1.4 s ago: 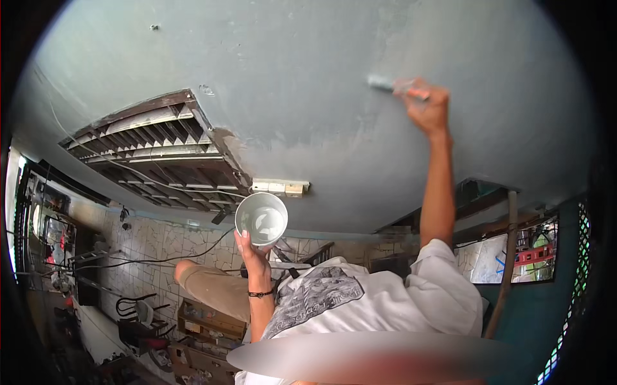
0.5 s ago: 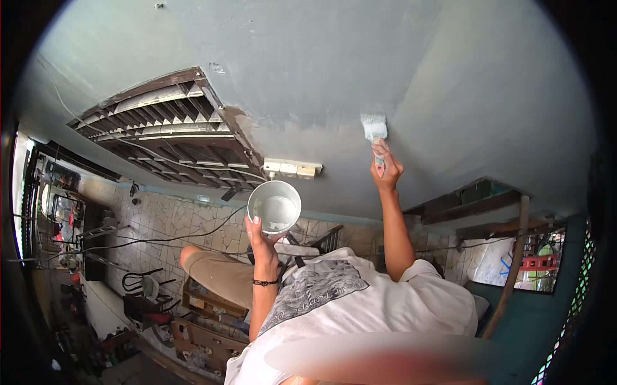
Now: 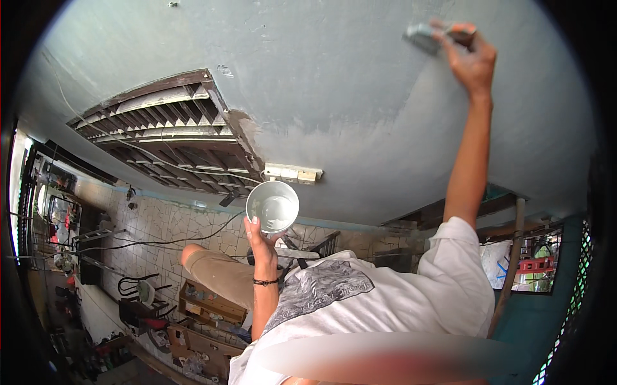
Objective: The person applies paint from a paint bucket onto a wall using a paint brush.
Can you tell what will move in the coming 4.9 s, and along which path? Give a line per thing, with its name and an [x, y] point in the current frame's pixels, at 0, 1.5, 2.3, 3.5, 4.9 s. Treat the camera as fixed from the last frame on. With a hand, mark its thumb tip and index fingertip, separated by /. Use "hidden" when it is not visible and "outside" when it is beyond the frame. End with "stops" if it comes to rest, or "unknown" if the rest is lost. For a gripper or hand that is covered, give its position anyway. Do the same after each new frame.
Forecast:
small white paint bucket: [272, 207] [275, 202] [274, 212] [274, 209] [287, 201]
paint brush with orange-tipped handle: [438, 36] [446, 10] [366, 148] [377, 165] [301, 201]
left hand: [252, 218]/[255, 206] [257, 213]/[258, 201] [254, 222]/[258, 212] [255, 219]/[260, 209] [291, 217]/[264, 203]
right hand: [440, 34]/[448, 30] [443, 15]/[448, 12] [370, 159]/[369, 158] [375, 174]/[377, 172] [297, 204]/[305, 194]

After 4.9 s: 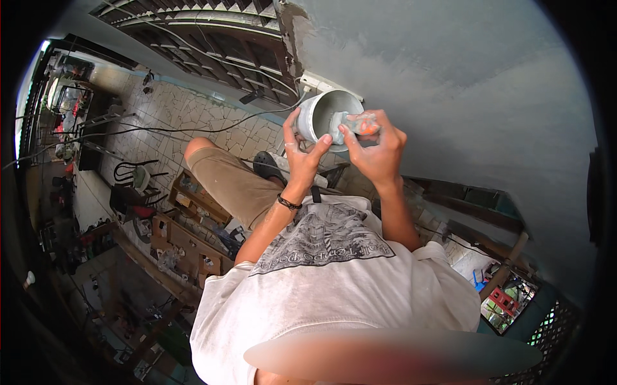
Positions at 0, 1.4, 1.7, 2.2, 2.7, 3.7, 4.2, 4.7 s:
small white paint bucket: [329, 117] [321, 119] [338, 113] [332, 113] [332, 96] [330, 91] [347, 97] [348, 100]
paint brush with orange-tipped handle: [351, 125] [372, 120] [387, 114] hidden hidden hidden hidden hidden
left hand: [329, 136]/[300, 111] [313, 130]/[297, 114] [321, 121]/[309, 107] [315, 120]/[304, 108] [313, 104]/[303, 94] [310, 98]/[302, 90] [327, 102]/[318, 90] [329, 105]/[322, 94]
right hand: [345, 126]/[359, 118] [389, 118]/[391, 116] [408, 120]/[404, 116] unknown

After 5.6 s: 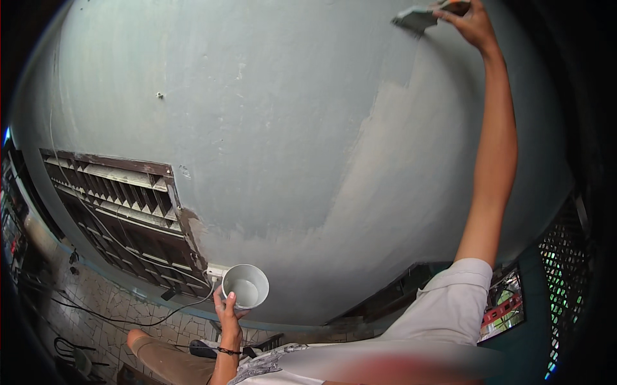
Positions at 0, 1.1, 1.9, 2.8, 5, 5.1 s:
small white paint bucket: [245, 287] [241, 291] [228, 288] [248, 295] [235, 300] [234, 300]
paint brush with orange-tipped handle: [433, 13] [416, 94] outside [422, 61] [365, 192] [360, 200]
left hand: [232, 294]/[225, 285] [225, 297]/[221, 289] [213, 297]/[209, 289] [233, 303]/[228, 293] [218, 304]/[222, 300] [218, 305]/[222, 300]
right hand: [434, 9]/[439, 7] [424, 96]/[433, 91] outside [429, 59]/[433, 56] [368, 205]/[365, 200] [362, 215]/[359, 210]

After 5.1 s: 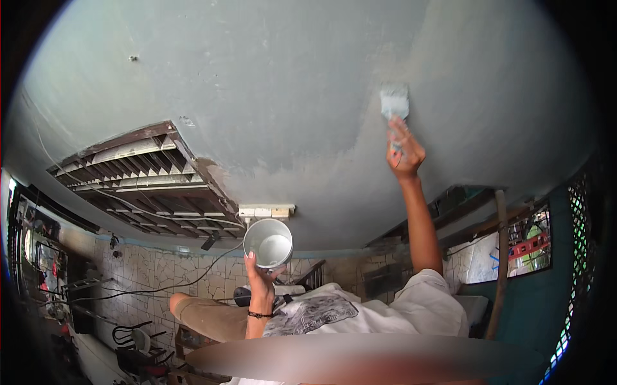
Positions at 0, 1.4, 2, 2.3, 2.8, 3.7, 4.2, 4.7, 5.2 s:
small white paint bucket: [268, 244] [256, 247] [259, 243] [260, 241] [256, 241] [244, 248] [240, 251] [236, 254] [242, 253]
paint brush with orange-tipped handle: [395, 116] [361, 172] [419, 88] [415, 79] [365, 178] [426, 83] [359, 160] [416, 85] [371, 141]
left hand: [251, 253]/[256, 246] [238, 256]/[247, 248] [240, 253]/[248, 243] [241, 252]/[249, 242] [238, 252]/[246, 243] [225, 262]/[232, 250] unknown
right hand: [400, 134]/[396, 128] [365, 182]/[363, 179] [416, 88]/[420, 86] [408, 87]/[415, 94] [369, 187]/[368, 187] [416, 76]/[421, 77] [363, 176]/[357, 169] [413, 89]/[420, 85] [371, 151]/[374, 153]

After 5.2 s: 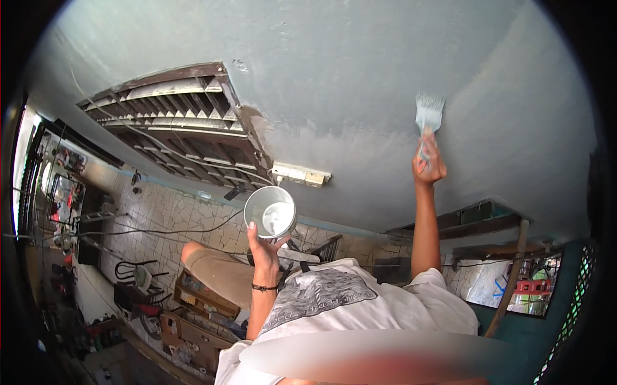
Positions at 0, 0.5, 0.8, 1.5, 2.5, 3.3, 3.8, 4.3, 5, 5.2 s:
small white paint bucket: [270, 213] [282, 210] [301, 207] [305, 213] [304, 213] [294, 200] [292, 193] [278, 190] [284, 185] [284, 189]
paint brush with orange-tipped handle: [427, 129] [370, 188] [352, 192] [319, 210] [341, 208] [409, 120] hidden hidden hidden hidden
left hand: [250, 224]/[260, 213] [264, 221]/[267, 209] [286, 218]/[277, 205] [310, 230]/[278, 206] [319, 230]/[281, 206] [280, 210]/[276, 201] [277, 204]/[271, 197] [264, 200]/[261, 195] [269, 198]/[268, 192] [269, 201]/[267, 194]
right hand: [424, 139]/[427, 142] [376, 188]/[381, 186] [358, 191]/[372, 184] [313, 215]/[327, 204] [341, 204]/[350, 201] [433, 144]/[436, 138] unknown

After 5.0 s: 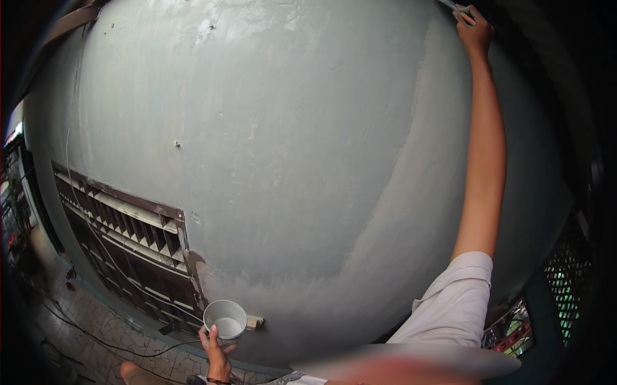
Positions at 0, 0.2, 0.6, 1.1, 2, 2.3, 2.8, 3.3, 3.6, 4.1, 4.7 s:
small white paint bucket: [225, 321] [225, 323] [222, 326] [221, 324] [232, 323] [236, 327] [223, 330] [221, 333] [221, 333] [223, 334] [217, 331]
paint brush with orange-tipped handle: [460, 10] [452, 7] [439, 99] [445, 43] [432, 145] [424, 171] [466, 65] [392, 216] [392, 235] [387, 244] [381, 254]
left hand: [212, 328]/[210, 325] [213, 330]/[209, 326] [209, 332]/[210, 328] [208, 331]/[210, 328] [219, 328]/[218, 325] [221, 332]/[220, 327] [209, 337]/[209, 333] [208, 339]/[209, 336] stops
right hand: [457, 10]/[462, 9] [450, 11]/[455, 10] [448, 104]/[453, 101] [456, 43]/[458, 40] [439, 158]/[437, 148] [434, 169]/[433, 163] [454, 67]/[458, 66] [392, 233]/[391, 226] [398, 239]/[396, 238] [450, 117]/[453, 116] [383, 262]/[385, 261]

